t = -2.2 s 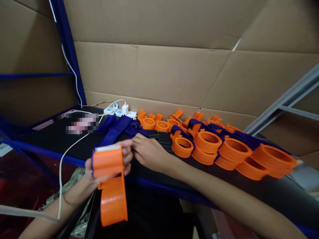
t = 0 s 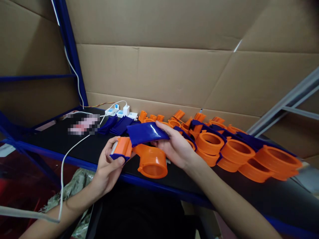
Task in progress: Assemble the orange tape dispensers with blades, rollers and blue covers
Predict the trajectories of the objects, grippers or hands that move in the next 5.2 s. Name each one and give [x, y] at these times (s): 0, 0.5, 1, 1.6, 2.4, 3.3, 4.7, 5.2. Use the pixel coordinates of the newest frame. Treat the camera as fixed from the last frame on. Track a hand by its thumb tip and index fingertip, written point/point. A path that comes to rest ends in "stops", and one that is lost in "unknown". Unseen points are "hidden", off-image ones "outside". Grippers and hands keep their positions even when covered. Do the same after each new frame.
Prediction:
orange tape dispenser body: [143, 157] [139, 151] [138, 153] [136, 155] [139, 159] [139, 162] [139, 163] [138, 167]
long blue cover: [147, 133] [146, 141] [143, 146] [144, 151] [147, 153] [149, 155] [148, 157] [150, 163]
left hand: [124, 156]/[121, 139] [129, 159]/[113, 141] [131, 162]/[112, 141] [130, 161]/[114, 142] [130, 167]/[115, 143] [135, 172]/[117, 147] [137, 170]/[120, 146] [142, 178]/[123, 151]
right hand: [155, 121]/[150, 124] [156, 127]/[149, 128] [154, 131]/[147, 136] [143, 166]/[135, 143] [147, 163]/[137, 146] [150, 167]/[139, 149] [148, 167]/[137, 151] [151, 176]/[141, 155]

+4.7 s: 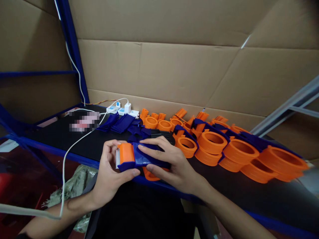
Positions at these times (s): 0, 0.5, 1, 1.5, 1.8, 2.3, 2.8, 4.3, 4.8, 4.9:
orange tape dispenser body: [141, 161] [139, 165] [143, 182] [142, 186] [141, 169] [150, 165] [188, 137] hidden [234, 181] [234, 181]
long blue cover: [149, 155] [151, 161] [157, 178] [158, 183] [155, 171] [149, 150] [195, 125] hidden [228, 166] [228, 166]
left hand: [138, 168]/[121, 144] [143, 176]/[125, 148] [147, 204]/[136, 166] [144, 208]/[140, 168] [143, 184]/[130, 148] [129, 144]/[130, 138] [140, 155]/[146, 156] [146, 161]/[152, 166] [148, 163]/[153, 169] [147, 163]/[153, 169]
right hand: [149, 166]/[139, 148] [153, 174]/[142, 153] [155, 168]/[155, 161] [156, 171]/[156, 165] [154, 159]/[148, 153] [163, 159]/[154, 145] [197, 129]/[197, 124] unknown

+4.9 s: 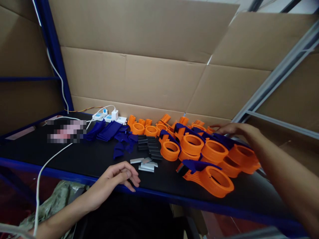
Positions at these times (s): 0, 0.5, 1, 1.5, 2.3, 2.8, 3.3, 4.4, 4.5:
orange tape dispenser body: hidden [211, 105] [120, 174] [108, 180] [112, 183] [121, 180] [132, 152] [120, 144] [121, 142]
serrated metal blade: hidden hidden hidden [147, 161] [145, 158] [140, 145] [141, 140] [131, 129] [131, 126]
left hand: [132, 170]/[138, 176] [131, 169]/[138, 172] [111, 152]/[120, 144] [113, 146]/[125, 152] [121, 151]/[127, 157] [131, 151]/[135, 151] [137, 137]/[142, 142] [129, 129]/[133, 130] [130, 125]/[132, 127]

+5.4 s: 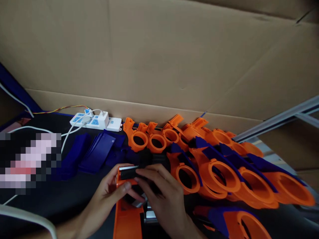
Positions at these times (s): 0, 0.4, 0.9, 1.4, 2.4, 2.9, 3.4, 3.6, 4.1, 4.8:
orange tape dispenser body: [126, 212] [124, 209] [109, 209] [93, 201] [99, 204] [107, 209] [108, 211] [107, 211] [103, 214] [109, 215]
serrated metal blade: [128, 167] [126, 168] [118, 159] [106, 148] [110, 153] [117, 161] [120, 162] [120, 161] [122, 164] [122, 164]
black plastic roller piece: [129, 174] [126, 175] [120, 165] [108, 154] [113, 159] [119, 167] [123, 169] [122, 168] [124, 171] [125, 171]
small blue side cover: hidden hidden hidden hidden [144, 170] [131, 177] [136, 180] [141, 174] [137, 176] [134, 174]
left hand: [131, 180]/[132, 168] [129, 181]/[130, 168] [119, 163]/[122, 164] [105, 152]/[117, 155] [112, 156]/[122, 152] [118, 164]/[118, 160] [120, 163]/[122, 160] [120, 163]/[123, 162] [121, 164]/[121, 161] [122, 165]/[124, 162]
right hand: [141, 178]/[137, 172] [140, 184]/[132, 176] [139, 186]/[129, 176] [141, 186]/[130, 179] [143, 173]/[139, 165] [128, 183]/[129, 171] [136, 190]/[129, 169] [141, 182]/[135, 172] [141, 185]/[131, 174] [136, 182]/[131, 161]

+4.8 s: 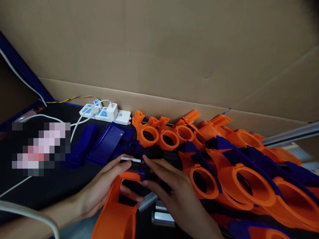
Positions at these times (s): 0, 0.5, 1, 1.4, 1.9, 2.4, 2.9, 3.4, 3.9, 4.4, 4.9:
orange tape dispenser body: [116, 211] [112, 213] [133, 212] [123, 204] [129, 192] [61, 177] [99, 168] [136, 201] [146, 190] [140, 189] [141, 190]
serrated metal blade: [131, 159] [130, 163] [134, 157] [116, 142] hidden hidden hidden hidden hidden hidden hidden
black plastic roller piece: [133, 167] [130, 170] [134, 165] [118, 148] hidden hidden hidden hidden hidden hidden hidden
small blue side cover: [145, 171] [138, 178] [148, 171] [130, 152] [92, 167] [27, 139] [70, 139] [121, 155] [130, 150] [127, 153] [128, 159]
long blue cover: hidden hidden hidden hidden hidden [112, 137] [119, 129] [141, 152] [157, 160] [155, 166] [158, 171]
left hand: [131, 160]/[133, 157] [135, 175]/[135, 164] [120, 166]/[143, 157] [111, 152]/[119, 146] [90, 140]/[124, 137] [5, 106]/[81, 124] [64, 123]/[100, 124] [121, 141]/[143, 137] [133, 142]/[135, 137] [133, 146]/[134, 142] [139, 161]/[134, 143]
right hand: [146, 181]/[141, 157] [141, 187]/[138, 167] [148, 179]/[143, 161] [141, 223]/[138, 185] [140, 181]/[128, 176] [114, 142]/[122, 148] [126, 127]/[129, 132] [143, 165]/[143, 150] [152, 170]/[154, 153] [149, 171]/[150, 154] [150, 174]/[151, 158]

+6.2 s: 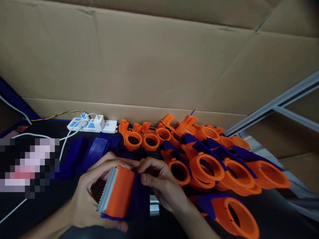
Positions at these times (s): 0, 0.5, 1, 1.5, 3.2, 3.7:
orange tape dispenser body: [122, 193] [124, 185] [127, 176] [159, 187] [174, 162] [174, 162]
serrated metal blade: [108, 189] [109, 182] hidden hidden hidden hidden
small blue side cover: [113, 216] [116, 207] [110, 165] [144, 159] [175, 138] [175, 138]
long blue cover: [140, 198] [140, 190] [131, 162] [160, 164] [185, 153] [185, 153]
orange tape dispenser body: [238, 143] [238, 143] [238, 143] [238, 143] [242, 142] [255, 126]
left hand: [127, 228]/[129, 166] [127, 219]/[130, 162] [121, 166]/[116, 147] [127, 162]/[134, 151] [137, 173]/[145, 175] [135, 172]/[143, 173]
right hand: [139, 177]/[142, 172] [140, 172]/[140, 169] [138, 190]/[136, 169] [179, 186]/[168, 166] [252, 120]/[250, 132] [271, 121]/[280, 127]

